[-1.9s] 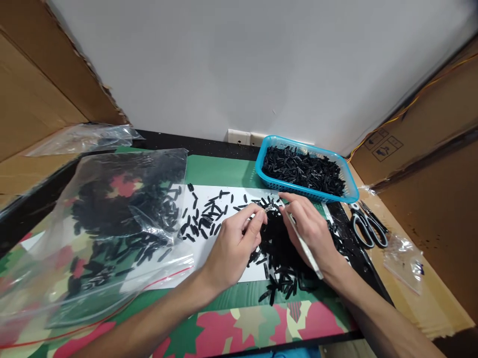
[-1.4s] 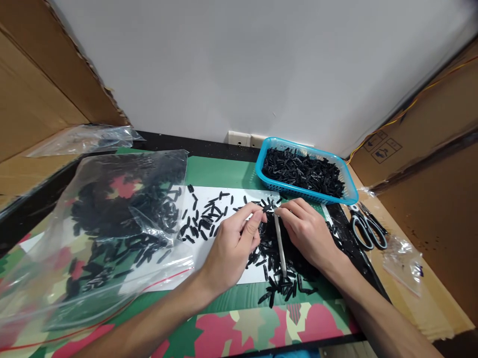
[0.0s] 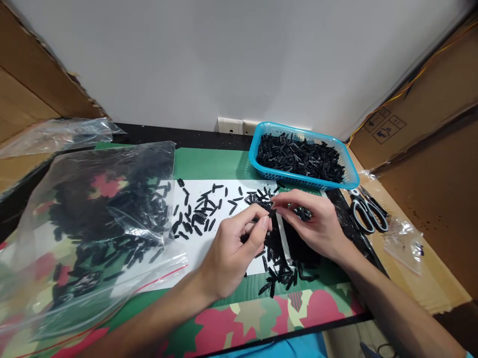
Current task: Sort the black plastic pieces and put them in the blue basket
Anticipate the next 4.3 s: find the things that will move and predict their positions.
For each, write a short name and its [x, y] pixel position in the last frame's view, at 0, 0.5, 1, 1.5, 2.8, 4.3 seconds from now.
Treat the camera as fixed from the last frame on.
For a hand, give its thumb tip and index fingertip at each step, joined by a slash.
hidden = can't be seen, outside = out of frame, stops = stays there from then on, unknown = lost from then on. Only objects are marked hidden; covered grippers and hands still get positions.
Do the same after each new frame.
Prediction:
silver-white tweezers: [284, 239] [284, 239] [310, 227] [319, 194] [318, 234] [284, 232]
left hand: [272, 219]/[268, 234] [268, 216]/[259, 238] [262, 209]/[267, 219] [263, 210]/[269, 219] [263, 213]/[262, 233] [255, 198]/[263, 213]
right hand: [280, 209]/[271, 207] [285, 211]/[270, 217] [291, 205]/[282, 208] [288, 199]/[295, 192] [277, 219]/[287, 226] [328, 165]/[322, 164]

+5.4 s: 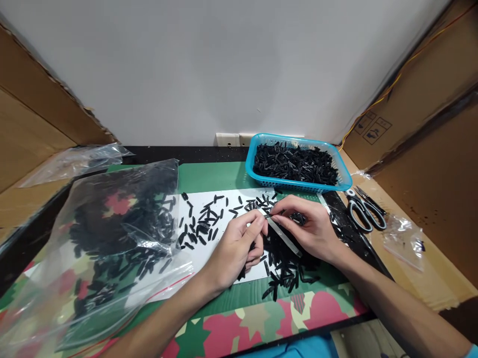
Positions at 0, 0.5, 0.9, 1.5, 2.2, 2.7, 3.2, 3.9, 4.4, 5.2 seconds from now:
left hand: [266, 215]/[264, 235] [266, 218]/[265, 236] [265, 218]/[265, 236] [265, 216]/[266, 231] [268, 222]/[268, 234] [266, 222]/[267, 230] [265, 223]/[266, 237] [265, 220]/[268, 237] [269, 221]/[269, 241] [261, 228]/[269, 234]
right hand: [275, 217]/[272, 217] [272, 218]/[268, 216] [272, 219]/[268, 218] [283, 199]/[281, 200] [272, 216]/[268, 217] [272, 219]/[267, 219] [274, 224]/[268, 225] [273, 225]/[268, 227] [274, 228]/[270, 229] [275, 225]/[271, 224]

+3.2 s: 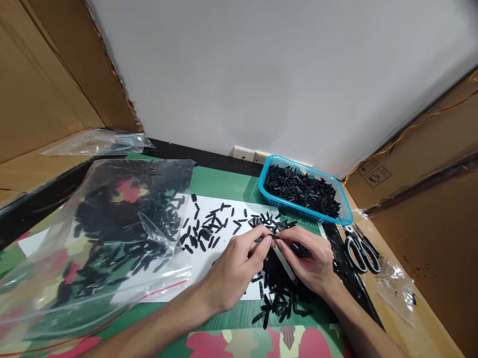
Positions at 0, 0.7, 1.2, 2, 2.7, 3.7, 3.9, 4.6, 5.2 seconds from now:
small black plastic piece: [273, 237] [275, 238] [276, 241] [277, 239] [279, 246] [276, 240] stops
left hand: [275, 238]/[271, 253] [276, 235]/[274, 254] [279, 238]/[274, 259] [267, 243]/[273, 252] [256, 249]/[274, 258] [271, 244]/[268, 255] stops
right hand: [281, 241]/[276, 242] [282, 243]/[276, 244] [281, 245]/[278, 246] [284, 243]/[280, 241] [283, 247]/[280, 254] [280, 242]/[277, 246] [278, 242]/[273, 244] [278, 241]/[274, 246] [284, 243]/[285, 246]

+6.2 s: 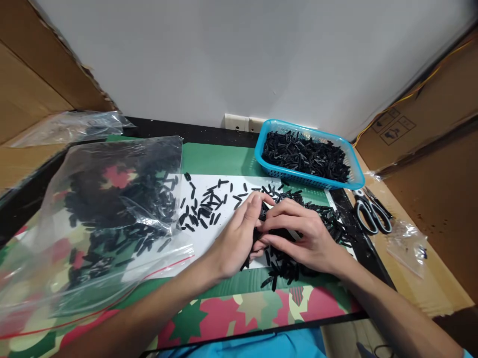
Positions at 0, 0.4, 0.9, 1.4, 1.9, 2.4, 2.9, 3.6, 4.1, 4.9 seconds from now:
handful of black plastic pieces: [251, 249] [247, 246] [248, 248] [248, 248] [247, 247] [246, 247] [240, 242] [242, 245] [243, 240] [246, 240]
small black plastic piece: hidden [272, 213] [273, 210] [273, 208] [272, 209] [282, 199] hidden hidden hidden hidden
left hand: [263, 194]/[274, 205] [269, 198]/[271, 217] [272, 204]/[267, 228] [270, 203]/[264, 225] [266, 200]/[267, 222] [267, 199]/[264, 222] [252, 189]/[263, 204] [265, 197]/[264, 216] [265, 196]/[261, 207] [264, 199]/[264, 212]
right hand: [266, 236]/[262, 235] [279, 212]/[279, 215] [281, 210]/[280, 212] [280, 210]/[279, 209] [280, 210]/[278, 209] [289, 202]/[285, 204] [275, 199]/[271, 204] [272, 201]/[271, 201] stops

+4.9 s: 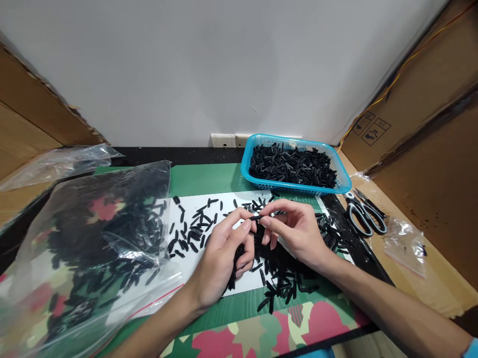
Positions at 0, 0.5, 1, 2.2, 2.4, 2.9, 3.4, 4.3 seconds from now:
left hand: [252, 218]/[254, 231] [251, 219]/[253, 235] [254, 221]/[255, 229] [239, 211]/[255, 216] [238, 213]/[259, 217] [245, 215]/[264, 223] [251, 216]/[255, 234] [251, 216]/[252, 241]
right hand: [260, 222]/[260, 217] [259, 224]/[260, 219] [259, 224]/[259, 218] [251, 250]/[240, 248] [248, 258]/[240, 257] [251, 258]/[253, 262] [259, 222]/[262, 225] [256, 224]/[260, 223]

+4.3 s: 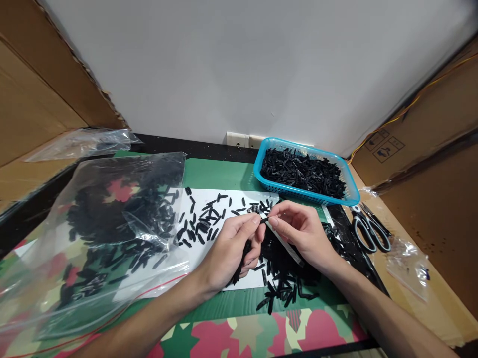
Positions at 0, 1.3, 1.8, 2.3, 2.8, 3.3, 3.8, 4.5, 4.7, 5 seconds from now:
small black plastic piece: hidden hidden hidden hidden hidden [263, 228] [268, 215] [264, 217] [272, 212] [302, 205]
left hand: [262, 213]/[260, 238] [261, 211]/[259, 236] [258, 215]/[255, 238] [260, 217]/[260, 237] [253, 209]/[267, 222] [266, 213]/[263, 232] [269, 219]/[262, 232] [265, 214]/[260, 232] [263, 213]/[260, 231] [258, 212]/[258, 232]
right hand: [268, 222]/[270, 222] [273, 219]/[269, 217] [311, 204]/[310, 201] [300, 197]/[292, 193] [253, 260]/[252, 260] [268, 231]/[267, 235] [273, 213]/[272, 215] [270, 216]/[267, 218] [279, 218]/[275, 221] [306, 212]/[303, 211]

